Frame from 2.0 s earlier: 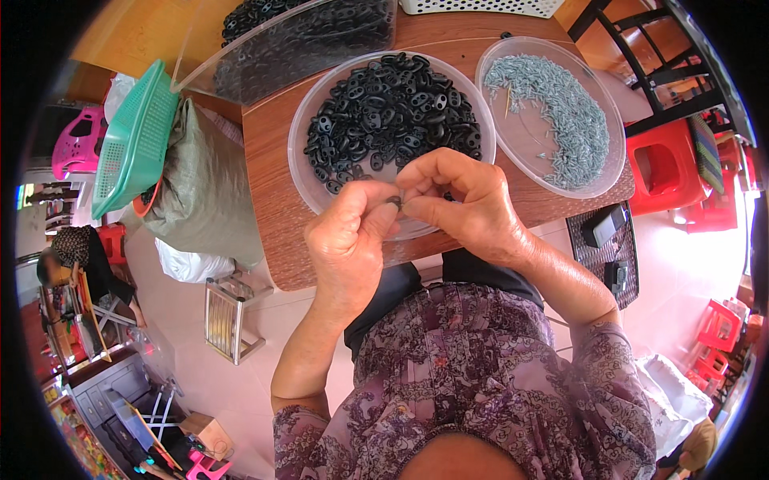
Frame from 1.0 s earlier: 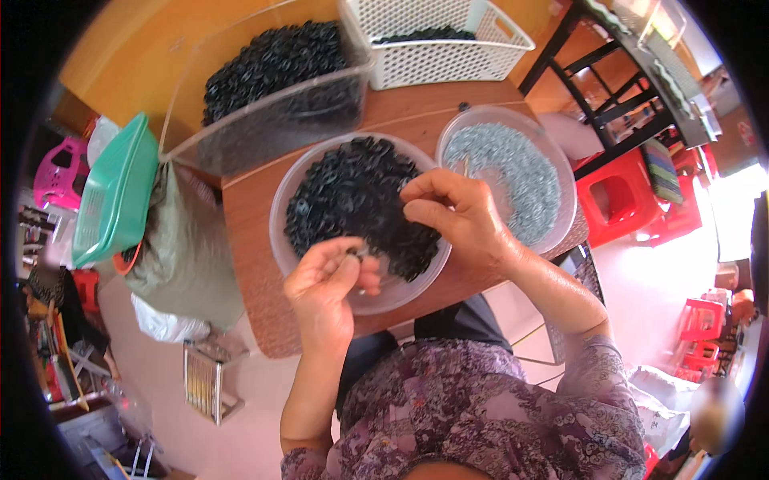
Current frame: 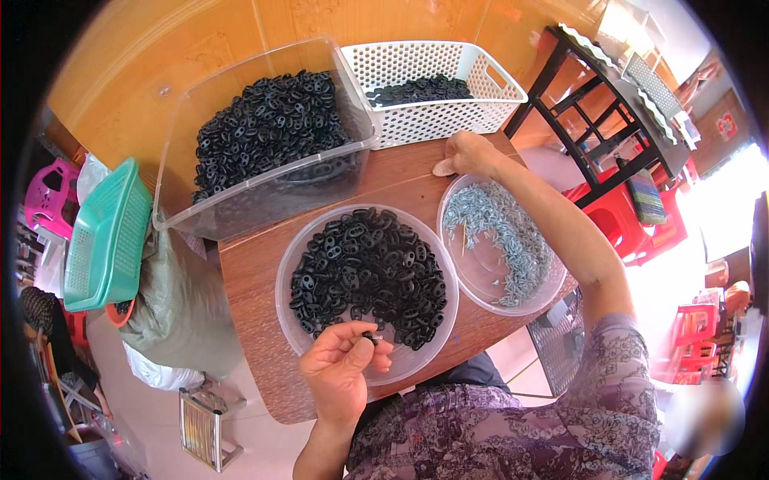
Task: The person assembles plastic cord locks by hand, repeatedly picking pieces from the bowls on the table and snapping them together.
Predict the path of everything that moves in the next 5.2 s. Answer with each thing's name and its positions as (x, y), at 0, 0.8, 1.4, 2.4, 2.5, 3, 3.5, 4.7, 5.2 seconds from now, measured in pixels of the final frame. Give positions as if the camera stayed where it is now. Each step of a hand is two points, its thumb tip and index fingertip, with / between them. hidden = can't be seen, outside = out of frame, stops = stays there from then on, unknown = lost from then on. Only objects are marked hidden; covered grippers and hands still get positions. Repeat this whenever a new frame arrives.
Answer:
small black plastic cord lock plunger: (369, 337) (333, 322) (350, 347) (330, 345) (321, 346) (326, 353) (336, 348) (348, 355) (357, 355)
black oval cord lock shell: hidden (373, 349) (373, 349) (373, 349) (373, 349) (371, 351) (370, 354) (360, 335) (360, 339)
left hand: (367, 340)/(369, 328) (327, 325)/(328, 307) (352, 355)/(343, 334) (330, 349)/(323, 331) (322, 350)/(311, 331) (326, 357)/(320, 338) (337, 353)/(330, 333) (343, 358)/(339, 342) (355, 357)/(340, 338)
right hand: (441, 172)/(453, 164) (453, 66)/(460, 56) (378, 347)/(374, 333) (359, 342)/(366, 331) (368, 338)/(372, 326) (376, 346)/(373, 337) (366, 341)/(360, 337) (373, 330)/(364, 323) (372, 334)/(365, 327)

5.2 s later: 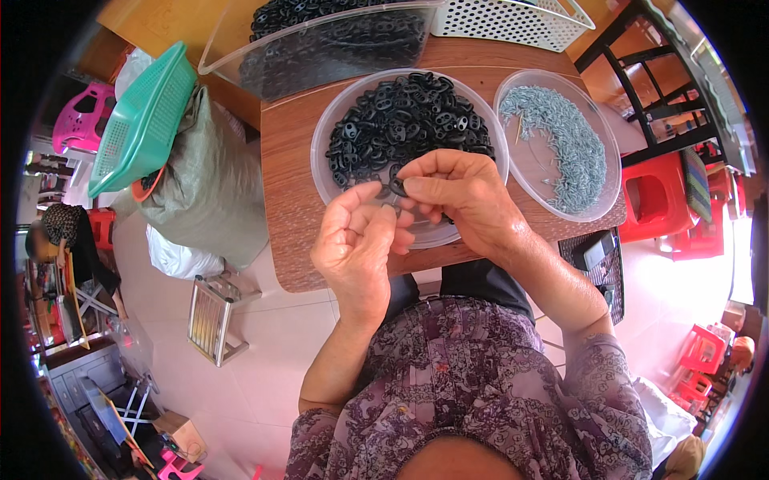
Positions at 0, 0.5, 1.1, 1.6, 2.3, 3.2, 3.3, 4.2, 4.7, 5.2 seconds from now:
black oval cord lock shell: (398, 186) (398, 188) (394, 190) (391, 194) (393, 198) (397, 209) (397, 209) (399, 215) (391, 214) (392, 221)
left hand: (388, 206)/(375, 186) (385, 207)/(373, 187) (386, 207)/(376, 188) (387, 206)/(377, 186) (389, 209)/(386, 185) (384, 214)/(383, 187) (384, 214)/(380, 187) (396, 225)/(392, 191) (377, 228)/(375, 195) (374, 230)/(378, 204)
right hand: (412, 182)/(405, 179) (412, 184)/(405, 181) (408, 184)/(402, 182) (406, 193)/(399, 189) (407, 206)/(404, 193) (414, 228)/(409, 194) (415, 231)/(411, 194) (414, 237)/(410, 198) (403, 233)/(402, 200) (403, 232)/(404, 209)

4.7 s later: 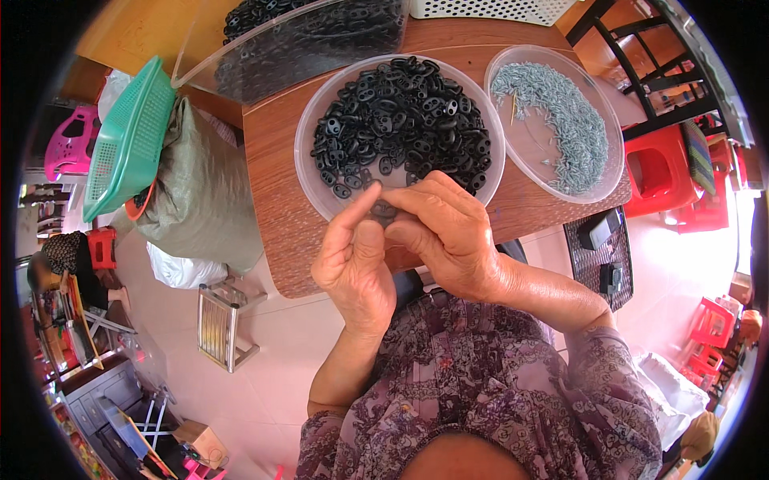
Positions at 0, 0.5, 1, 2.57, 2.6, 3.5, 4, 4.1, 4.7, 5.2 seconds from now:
black oval cord lock shell: (383, 211) (385, 218) (393, 217) (436, 212) (439, 206) hidden hidden hidden hidden hidden
small black plastic cord lock plunger: hidden hidden hidden hidden hidden hidden hidden hidden (400, 200) (415, 202)
left hand: (369, 227)/(366, 191) (366, 229)/(370, 200) (377, 236)/(378, 202) (417, 227)/(411, 204) (412, 221)/(406, 200) (358, 184)/(362, 167) (382, 188)/(388, 180) (384, 195)/(388, 185) (407, 202)/(400, 196) (421, 208)/(414, 195)
right hand: (398, 229)/(394, 195) (398, 228)/(396, 204) (404, 233)/(403, 201) (448, 216)/(445, 202) (451, 209)/(447, 196) outside (546, 74)/(542, 63) (549, 92)/(544, 84) (528, 129)/(523, 119) (530, 125)/(524, 115)

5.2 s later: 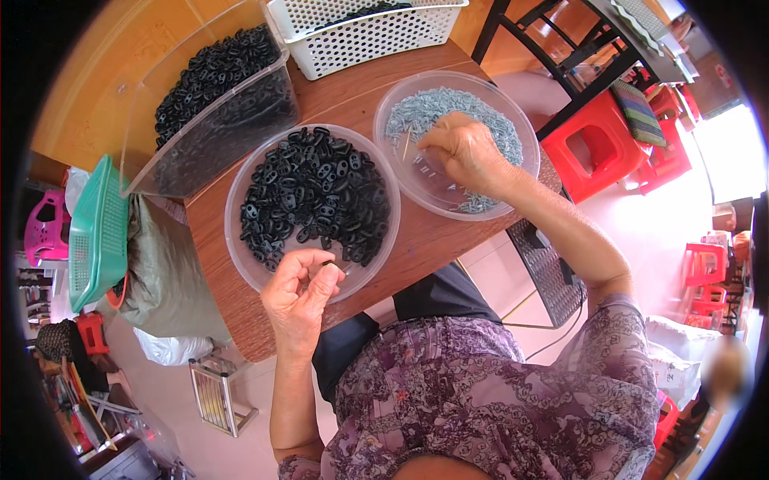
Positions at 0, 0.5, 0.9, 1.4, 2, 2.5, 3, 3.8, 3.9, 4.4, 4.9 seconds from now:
left hand: (334, 268)/(328, 257) (333, 268)/(326, 257) (333, 269)/(327, 258) (332, 268)/(324, 258) (330, 266)/(324, 255) (321, 263)/(317, 248) (316, 268)/(313, 254) (315, 270)/(310, 257) (315, 270)/(308, 253) (321, 273)/(312, 258) (321, 273)/(311, 258)
right hand: (433, 154)/(425, 146) (449, 179)/(449, 174) (451, 203)/(450, 196) (454, 195)/(450, 189) (458, 186)/(455, 183) (339, 250)/(332, 243) (340, 257)/(331, 239) (338, 255)/(330, 237) (337, 255)/(329, 238) (337, 262)/(324, 244) (337, 263)/(325, 245)

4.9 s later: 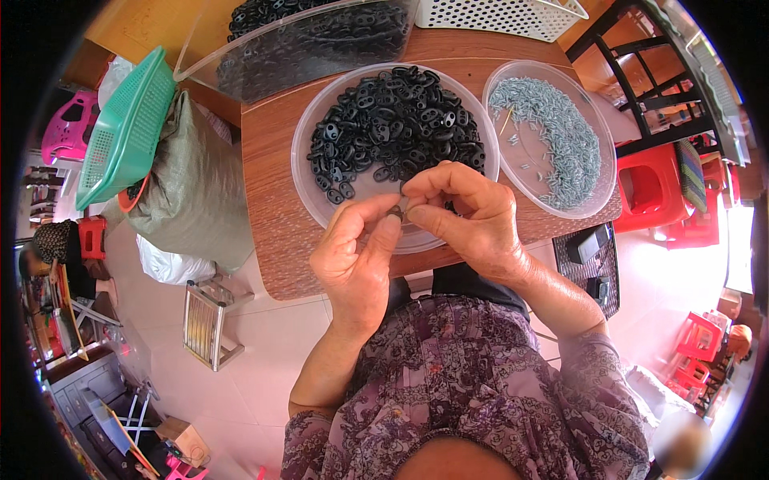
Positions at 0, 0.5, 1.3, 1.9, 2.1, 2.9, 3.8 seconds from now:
small black plastic cord lock plunger: (395, 212) (397, 213) (388, 212) (389, 216) (383, 213) (322, 204) (328, 209)
tiny metal spring: (405, 204) (404, 204) (395, 204) hidden hidden (329, 198) (336, 205)
left hand: (398, 219)/(388, 200) (397, 221)/(393, 206) (387, 220)/(379, 203) (393, 220)/(384, 203) (384, 222)/(371, 201) (323, 208)/(308, 188) (329, 215)/(316, 196)
right hand: (418, 213)/(411, 190) (416, 214)/(412, 194) (408, 212)/(405, 197) (406, 215)/(406, 208) (404, 216)/(405, 209) (393, 201)/(378, 190) (384, 220)/(375, 211)

